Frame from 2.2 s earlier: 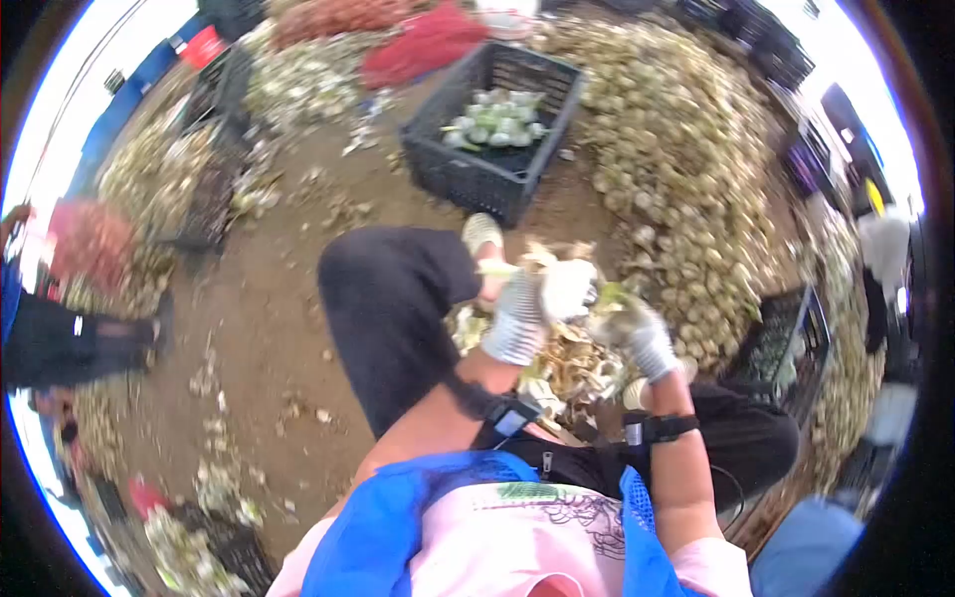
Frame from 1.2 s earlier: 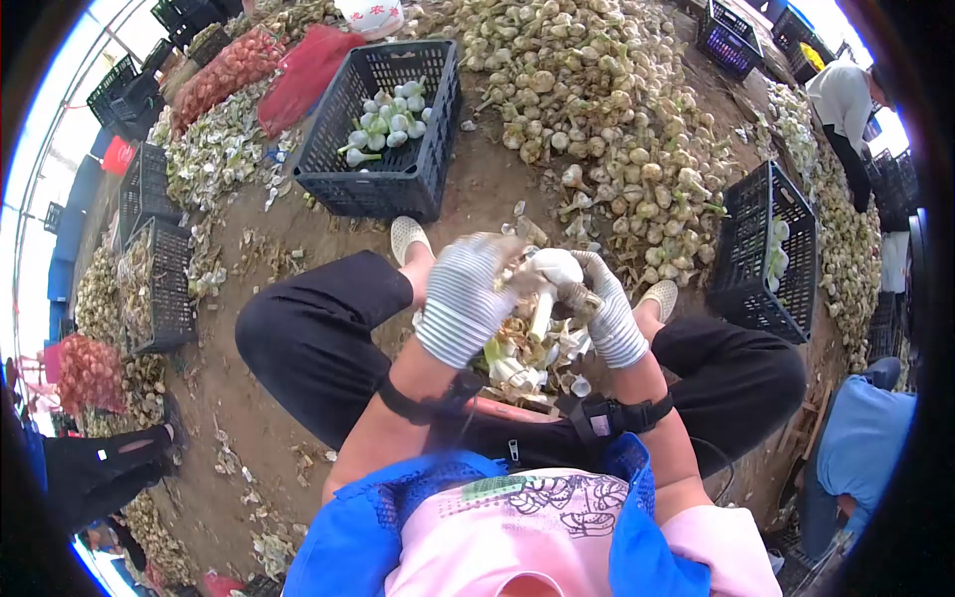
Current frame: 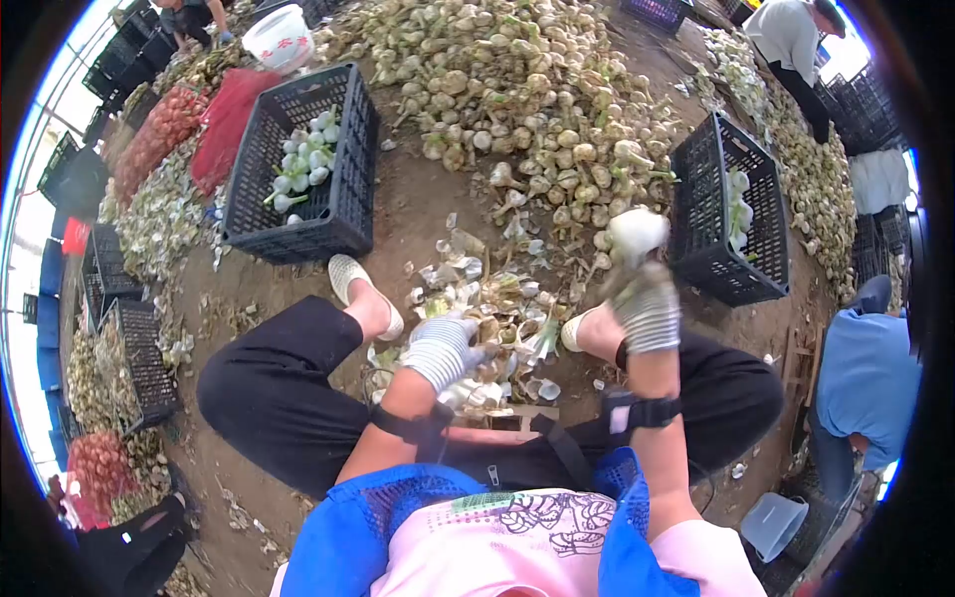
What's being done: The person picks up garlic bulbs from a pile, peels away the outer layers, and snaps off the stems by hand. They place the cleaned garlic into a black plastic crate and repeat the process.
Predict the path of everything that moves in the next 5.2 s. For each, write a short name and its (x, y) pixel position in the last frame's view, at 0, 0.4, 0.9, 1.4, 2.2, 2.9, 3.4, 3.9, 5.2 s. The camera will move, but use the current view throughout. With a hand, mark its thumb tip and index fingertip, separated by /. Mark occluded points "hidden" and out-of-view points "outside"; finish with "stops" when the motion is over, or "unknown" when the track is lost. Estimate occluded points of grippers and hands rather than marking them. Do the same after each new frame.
garlic bulb with stem: hidden hidden hidden (392, 283) (430, 294) (446, 310) (405, 318) (449, 313) (423, 327)
left hand: (480, 347)/(468, 334) (502, 330)/(496, 309) (458, 300)/(446, 275) (401, 303)/(369, 262) (427, 329)/(379, 283) (433, 355)/(386, 304) (363, 303)/(398, 290) (392, 308)/(390, 289) (365, 324)/(367, 320)
right hand: (635, 264)/(622, 246) (530, 186)/(521, 164) (496, 170)/(488, 158) (427, 266)/(419, 267) (442, 279)/(434, 283) (467, 290)/(455, 280) (431, 310)/(423, 293) (480, 277)/(468, 274) (437, 335)/(424, 304)

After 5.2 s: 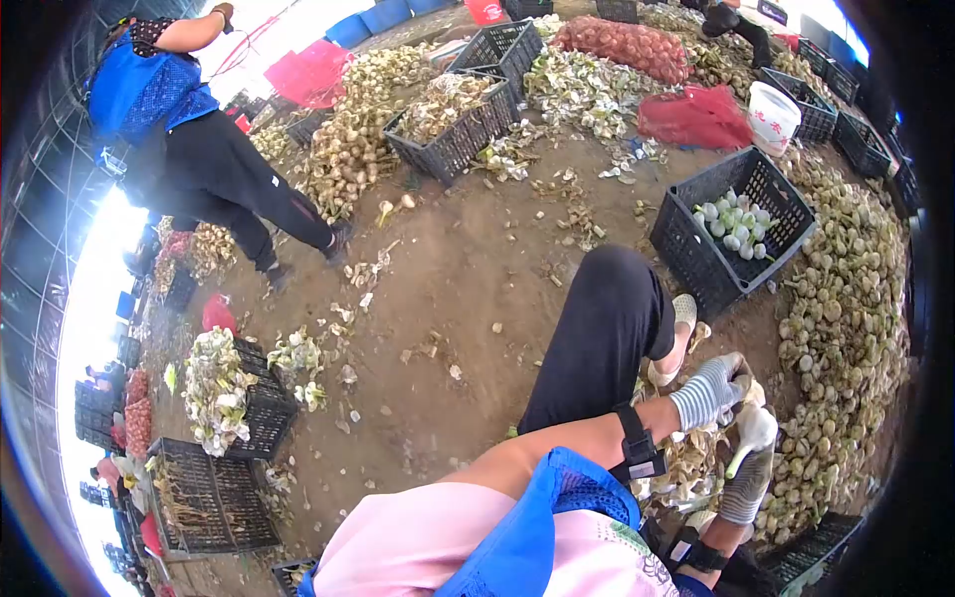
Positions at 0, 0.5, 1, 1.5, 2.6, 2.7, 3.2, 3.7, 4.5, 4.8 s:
garlic bulb with stem: (757, 427) (774, 432) (777, 465) (773, 492) hidden hidden hidden hidden hidden hidden
garlic bulb with stem: hidden hidden hidden hidden (832, 453) (801, 429) (764, 439) (767, 426) (765, 440) (756, 442)
left hand: (744, 385)/(745, 384) (762, 360)/(763, 354) (790, 429)/(790, 422) (794, 456)/(797, 447) (755, 440)/(758, 411) (759, 432)/(768, 388) (759, 461)/(787, 412) (747, 448)/(772, 401) (763, 438)/(759, 418) (767, 409)/(765, 433)
right hand: (762, 440)/(758, 415) (767, 452)/(764, 439) (762, 485)/(760, 465) (769, 502)/(758, 487) (832, 475)/(830, 472) (818, 448)/(814, 445) (778, 444)/(770, 439) (774, 437)/(767, 421) (758, 451)/(760, 437) (767, 461)/(774, 449)

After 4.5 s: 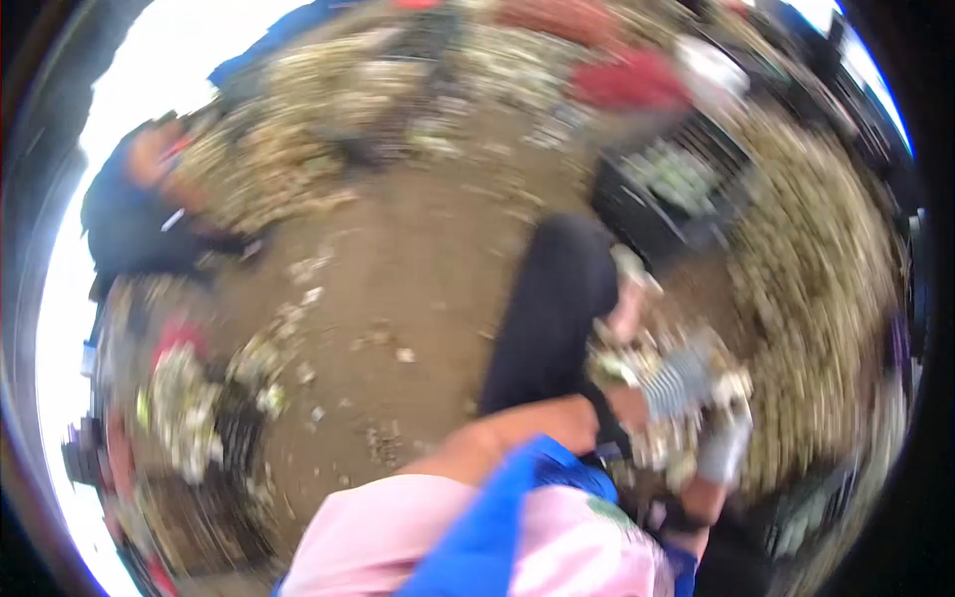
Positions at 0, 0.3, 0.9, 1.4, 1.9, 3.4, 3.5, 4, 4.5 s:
garlic bulb with stem: (728, 387) (718, 389) (735, 383) (740, 401) (726, 399) (736, 399) (760, 307) hidden hidden
left hand: (725, 384)/(718, 365) (724, 355)/(727, 379) (719, 338)/(720, 329) (734, 395)/(749, 361) (707, 400)/(708, 392) (728, 404)/(756, 390) (755, 323)/(761, 301) (710, 340)/(710, 328) (736, 365)/(741, 329)
right hand: (722, 398)/(721, 384) (734, 408)/(740, 395) (745, 389)/(738, 373) (736, 409)/(742, 378) (727, 407)/(726, 385) (751, 411)/(726, 394) (761, 400)/(742, 382) (757, 371)/(762, 361) (765, 349)/(744, 336)

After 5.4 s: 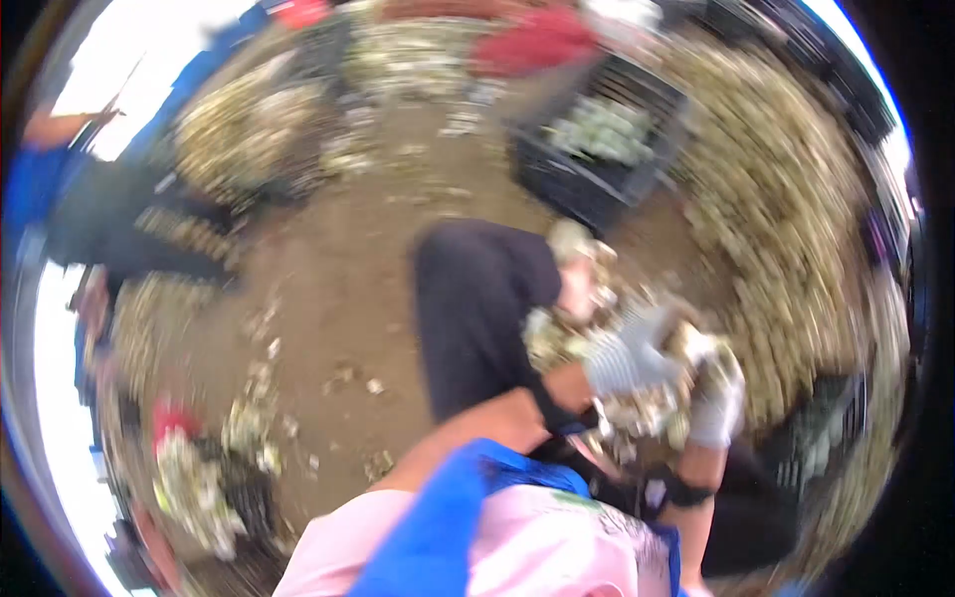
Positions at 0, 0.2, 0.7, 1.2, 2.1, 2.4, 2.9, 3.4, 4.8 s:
garlic bulb with stem: (692, 345) (692, 361) (703, 324) (726, 355) (707, 342) (705, 343) (703, 351) (672, 307) (690, 361)
left hand: (688, 366)/(698, 320) (689, 353)/(697, 334) (701, 300)/(715, 301) (709, 359)/(711, 326) (698, 369)/(713, 327) (704, 362)/(713, 325) (683, 373)/(703, 329) (677, 324)/(679, 285) (693, 368)/(698, 335)
right hand: (707, 355)/(701, 342) (706, 379)/(710, 359) (684, 367)/(691, 352) (714, 370)/(732, 340) (717, 381)/(715, 357) (714, 371)/(718, 354) (724, 354)/(712, 345) (676, 381)/(679, 354) (697, 376)/(696, 365)

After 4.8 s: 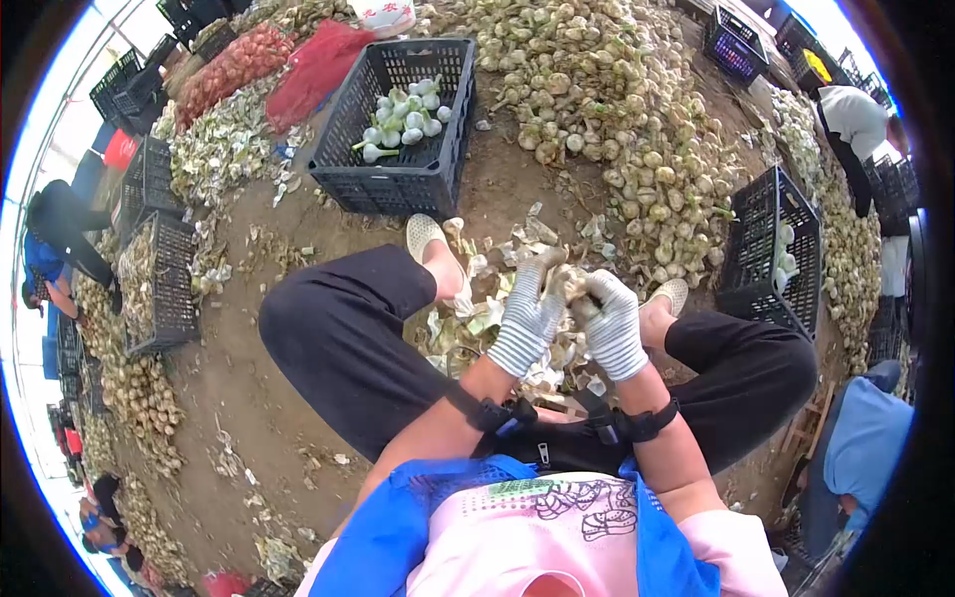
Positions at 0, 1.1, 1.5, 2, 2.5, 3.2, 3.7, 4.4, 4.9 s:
garlic bulb with stem: (567, 284) (583, 264) (573, 284) (593, 276) (455, 119) hidden hidden hidden hidden
garlic bulb with stem: hidden hidden hidden hidden hidden (590, 180) (605, 281) (591, 280) (603, 277)
left hand: (575, 288)/(563, 254) (545, 272)/(540, 251) (547, 272)/(549, 263) (505, 255)/(485, 222) (524, 162)/(514, 152) (593, 186)/(587, 177) (614, 309)/(604, 247) (585, 292)/(598, 246) (588, 266)/(588, 253)
right hand: (582, 294)/(573, 285) (589, 279)/(583, 247) (573, 298)/(569, 267) (606, 290)/(580, 271) (619, 261)/(601, 256) (608, 271)/(614, 256) (634, 264)/(626, 258) (613, 278)/(605, 269) (622, 284)/(622, 265)

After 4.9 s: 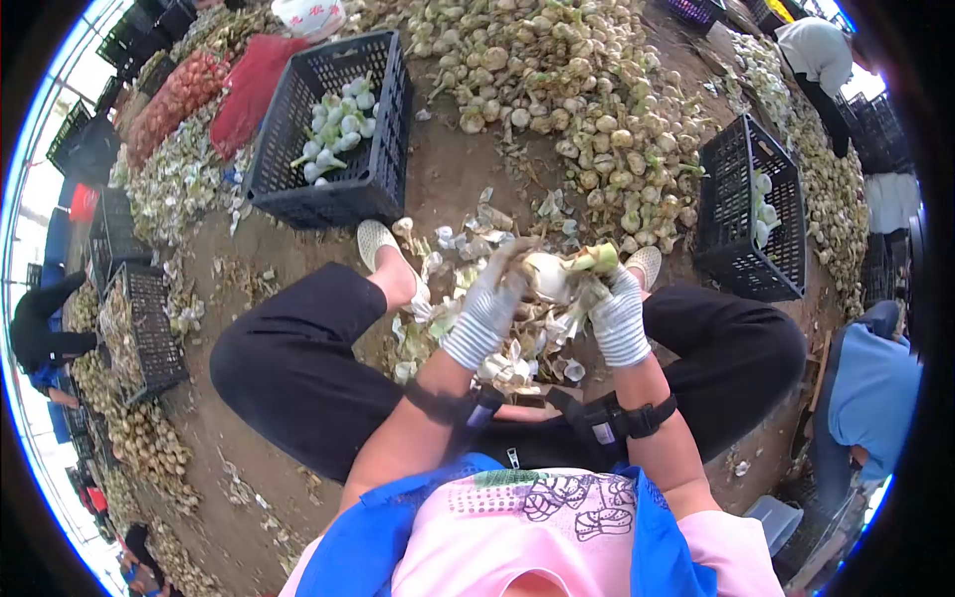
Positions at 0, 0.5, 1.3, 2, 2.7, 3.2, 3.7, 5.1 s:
garlic bulb with stem: (548, 276) (538, 254) (571, 276) (531, 295) (571, 284) (597, 297) (425, 163) hidden
left hand: (526, 269)/(529, 250) (527, 263)/(509, 234) (549, 299)/(537, 245) (528, 279)/(513, 261) (546, 295)/(537, 256) (496, 243)/(496, 236) (459, 177)/(455, 155) (548, 301)/(511, 238)
right hand: (570, 280)/(568, 259) (561, 272)/(557, 256) (571, 301)/(566, 251) (547, 325)/(537, 266) (576, 306)/(557, 300) (588, 328)/(567, 310) (571, 277)/(562, 257) (552, 270)/(544, 256)

